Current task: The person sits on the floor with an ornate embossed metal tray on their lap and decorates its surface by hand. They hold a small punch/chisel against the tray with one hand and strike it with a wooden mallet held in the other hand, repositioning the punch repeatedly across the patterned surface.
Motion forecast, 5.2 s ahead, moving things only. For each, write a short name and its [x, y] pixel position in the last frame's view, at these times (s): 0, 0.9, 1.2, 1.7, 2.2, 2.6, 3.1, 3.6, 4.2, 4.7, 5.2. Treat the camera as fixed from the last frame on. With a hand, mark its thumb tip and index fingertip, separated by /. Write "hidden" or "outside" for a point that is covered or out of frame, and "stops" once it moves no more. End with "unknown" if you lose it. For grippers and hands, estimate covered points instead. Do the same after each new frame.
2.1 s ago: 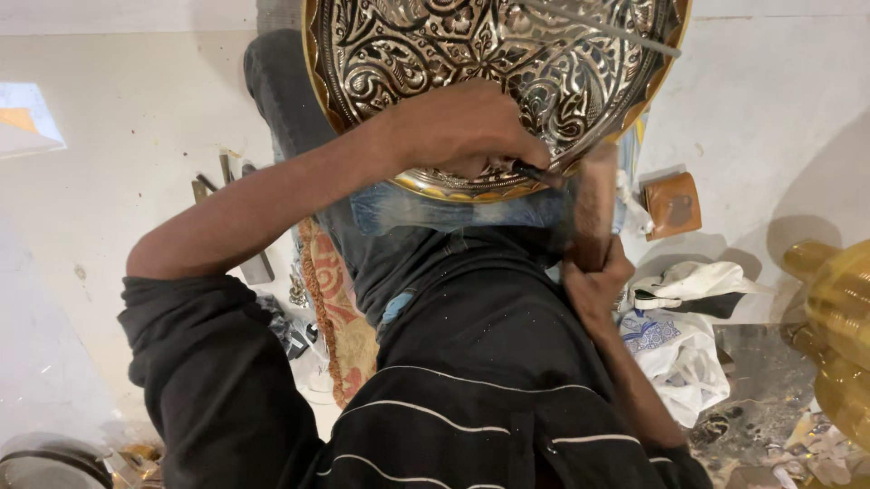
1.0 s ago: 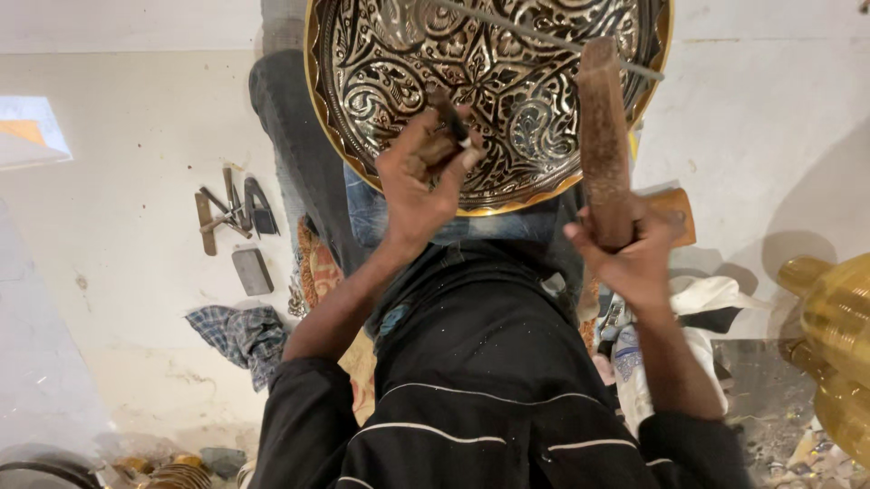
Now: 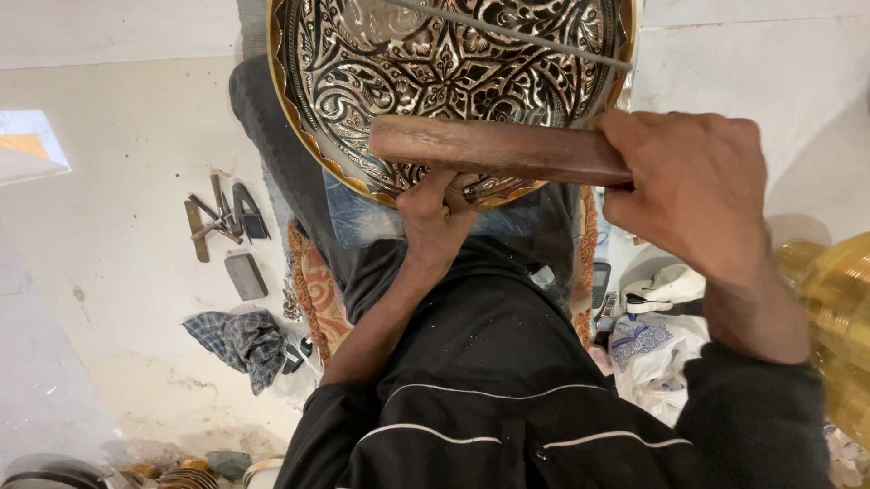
wooden mallet stick: [523, 152] [577, 222] [612, 174] [596, 170] [580, 201] [588, 217] [649, 269] [628, 242] [584, 236] [645, 258] [658, 257]
small metal punch: [459, 194] [505, 189] [511, 167] [466, 145] [506, 162] [516, 186] [516, 193] stops
left hand: [449, 187]/[462, 147] [484, 189]/[531, 172] [487, 193]/[508, 151] [471, 167]/[474, 129] [471, 175]/[507, 142] [468, 181]/[527, 171] [473, 188]/[531, 185] [472, 184]/[537, 185] [465, 185]/[532, 180] [457, 182]/[531, 190] [463, 189]/[526, 179]
right hand: [614, 180]/[614, 144] [582, 247]/[602, 244] [625, 225]/[635, 203] [560, 212]/[587, 199] [558, 245]/[579, 241] [580, 235]/[595, 237] [586, 247]/[593, 245] [577, 244]/[583, 249] [583, 240]/[601, 243] [580, 234]/[589, 250] [588, 243]/[600, 245]

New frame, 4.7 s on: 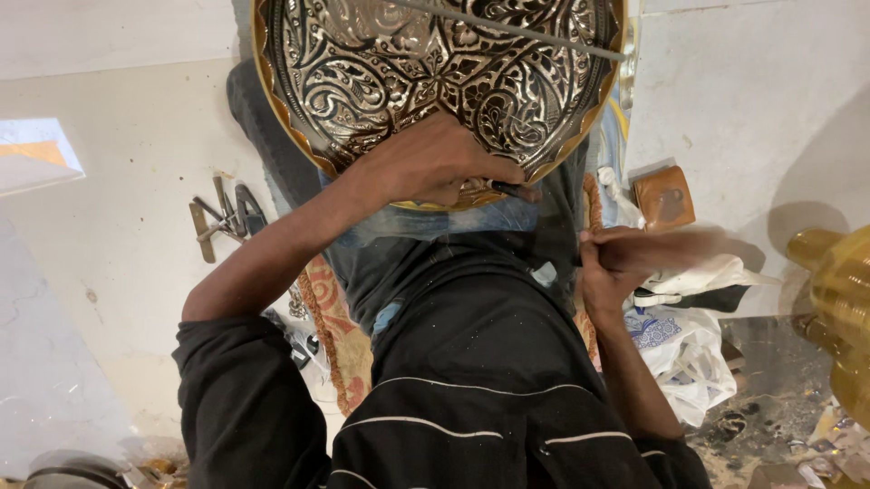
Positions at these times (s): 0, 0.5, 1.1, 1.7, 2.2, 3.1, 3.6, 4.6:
wooden mallet stick: [650, 251] [664, 250] [599, 239] [624, 167] [544, 116] [595, 118] [533, 38] [512, 121]
small metal punch: [508, 189] [509, 188] [506, 189] [459, 146] [464, 148] [464, 155] [466, 147] [459, 175]
left hand: [455, 178]/[529, 183] [461, 185]/[524, 172] [472, 187]/[519, 178] [455, 163]/[458, 125] [448, 172]/[467, 136] [452, 163]/[458, 137] [449, 169]/[463, 134] [447, 179]/[465, 140]
right hand: [583, 228]/[592, 244] [591, 237]/[604, 238] [598, 237]/[614, 239] [552, 220]/[560, 213] [601, 175]/[607, 132] [628, 145]/[634, 101] [588, 135]/[603, 101] [566, 145]/[575, 112]

